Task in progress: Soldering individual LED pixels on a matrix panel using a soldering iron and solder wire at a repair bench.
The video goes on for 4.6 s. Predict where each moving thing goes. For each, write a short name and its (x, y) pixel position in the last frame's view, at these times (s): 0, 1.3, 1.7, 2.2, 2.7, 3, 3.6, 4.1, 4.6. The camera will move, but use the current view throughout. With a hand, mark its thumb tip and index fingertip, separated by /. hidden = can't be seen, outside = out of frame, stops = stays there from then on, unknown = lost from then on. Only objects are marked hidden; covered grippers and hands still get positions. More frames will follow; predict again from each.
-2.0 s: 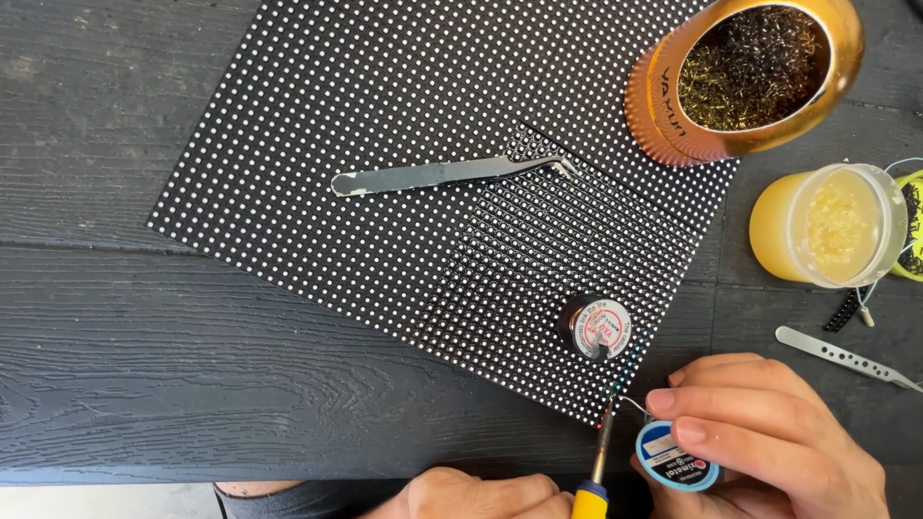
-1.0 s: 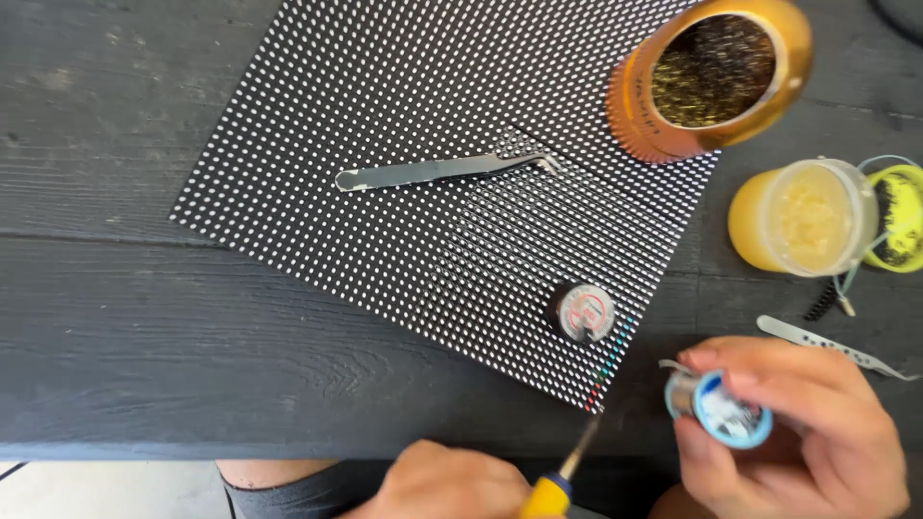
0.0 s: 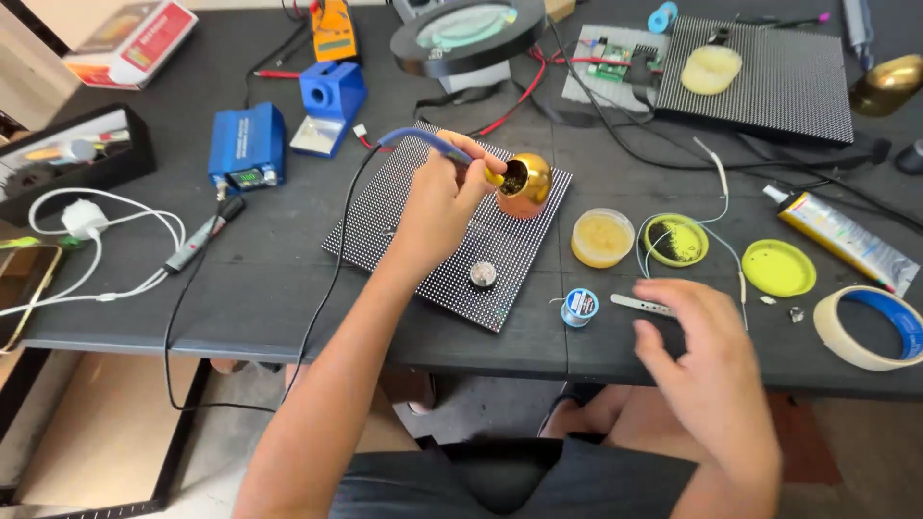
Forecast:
soldering iron with yellow and blue handle: (473, 164) (361, 258) (390, 251) (423, 248) (426, 251) (430, 259) (433, 268) (448, 302) (455, 304)
silver tweezers with holes: (642, 304) (699, 280) (590, 300) (603, 322) (591, 341) (598, 330) (584, 321) (581, 318) (576, 316)
left hand: (478, 162)/(485, 161) (342, 268)/(349, 261) (384, 266)/(375, 253) (413, 273)/(390, 243) (415, 278)/(393, 244) (419, 286)/(394, 255) (428, 272)/(437, 278) (447, 301)/(453, 308) (455, 304)/(461, 308)
right hand: (642, 327)/(636, 297) (639, 274)/(661, 259) (524, 271)/(531, 247) (538, 278)/(549, 269) (527, 293)/(528, 279) (531, 282)/(528, 272) (514, 269)/(518, 263) (510, 270)/(515, 264) (507, 267)/(512, 262)

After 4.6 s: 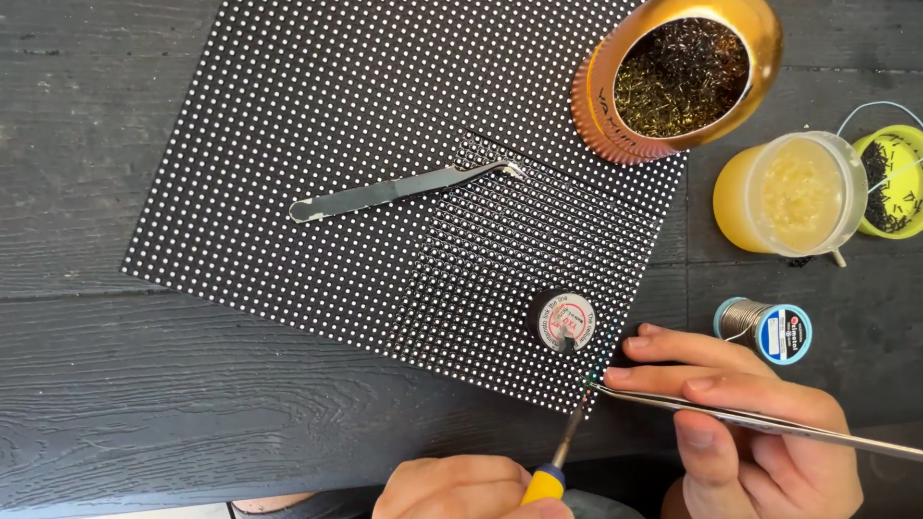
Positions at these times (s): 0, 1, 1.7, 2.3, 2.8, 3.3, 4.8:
soldering iron with yellow and blue handle: (544, 487) (554, 473) (558, 470) (558, 470) (560, 478) stops
silver tweezers with holes: (760, 421) (755, 419) (754, 418) (749, 425) (750, 426) (753, 427) (751, 438)
left hand: (550, 500)/(565, 506) (568, 483)/(573, 491) (581, 478)/(576, 489) (582, 475)/(575, 485) (582, 482)/(565, 495) (588, 478)/(570, 490) (595, 479)/(574, 491)
right hand: (695, 414)/(699, 388) (696, 410)/(695, 387) (697, 412)/(688, 386) (694, 417)/(682, 391) (696, 417)/(682, 391) (700, 418)/(683, 390) (702, 423)/(679, 401)

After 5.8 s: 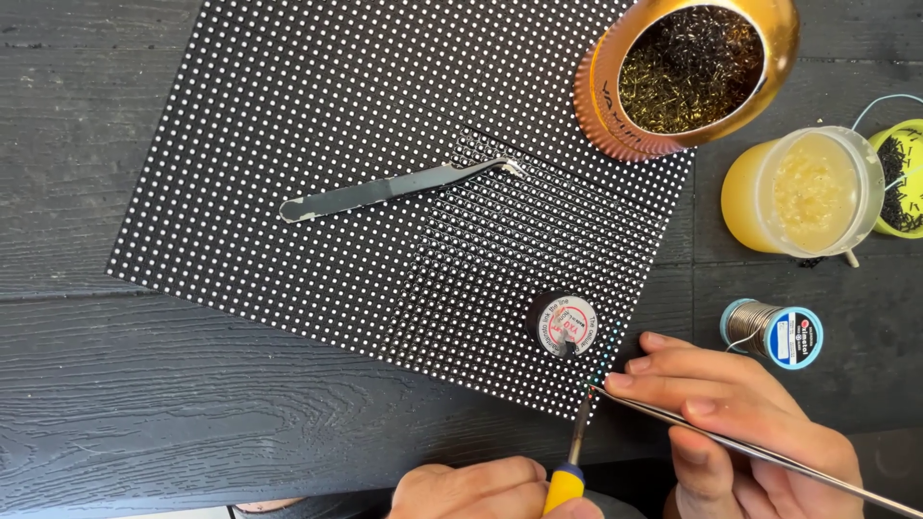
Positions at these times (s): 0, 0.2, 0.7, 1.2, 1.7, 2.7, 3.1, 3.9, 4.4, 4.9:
soldering iron with yellow and blue handle: (564, 487) (557, 493) (555, 490) (552, 491) (546, 499) (545, 503) (550, 503) (564, 489) stops
silver tweezers with holes: (756, 451) (754, 451) (752, 448) (756, 449) (757, 452) (765, 455) (771, 456) (778, 447) stops
left hand: (583, 477)/(552, 510) (565, 479)/(538, 510) (574, 481)/outside (581, 496)/(557, 512) (568, 501)/outside (565, 509)/outside (571, 505)/outside (587, 495)/(589, 509) (585, 488)/(589, 503) (589, 491)/(583, 502)
right hand: (707, 438)/(687, 405) (707, 436)/(687, 403) (703, 435)/(683, 405) (701, 433)/(682, 406) (687, 436)/(684, 404) (681, 429)/(686, 403) (691, 429)/(695, 404) (701, 425)/(691, 398) stops

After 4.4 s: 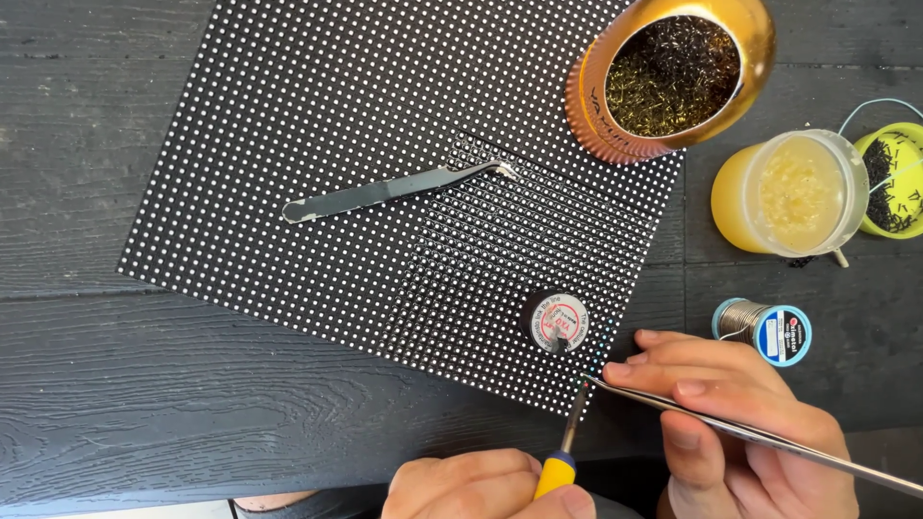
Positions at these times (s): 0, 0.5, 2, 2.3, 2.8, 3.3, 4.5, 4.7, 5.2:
left hand: (574, 478)/(578, 492) (579, 481)/(573, 492) (575, 477)/(580, 485) (576, 476)/(581, 483) (575, 474)/(578, 480) (571, 490)/(558, 503) (584, 481)/(575, 488) (584, 483)/(576, 489) (571, 494)/(564, 502)

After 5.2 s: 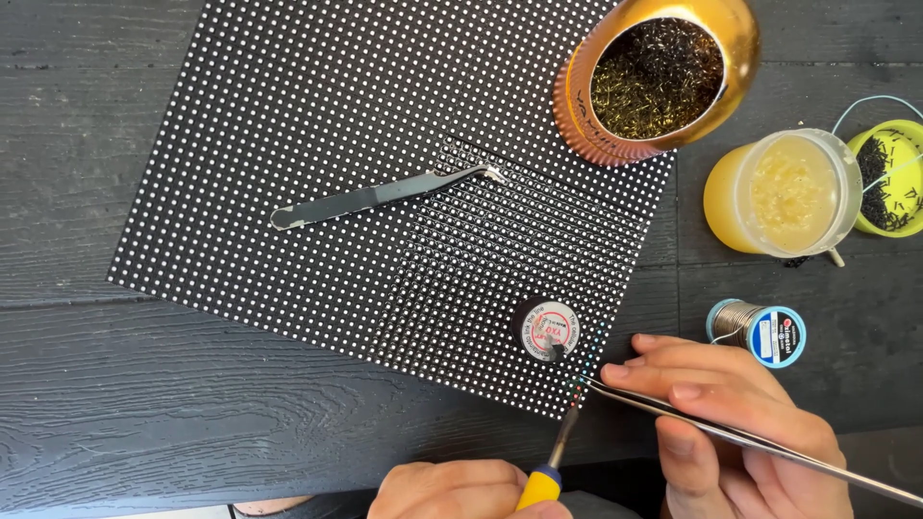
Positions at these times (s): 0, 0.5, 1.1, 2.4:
left hand: (562, 499)/(554, 508) (555, 495)/(561, 499) (552, 491)/(562, 496) (550, 491)/(565, 486)

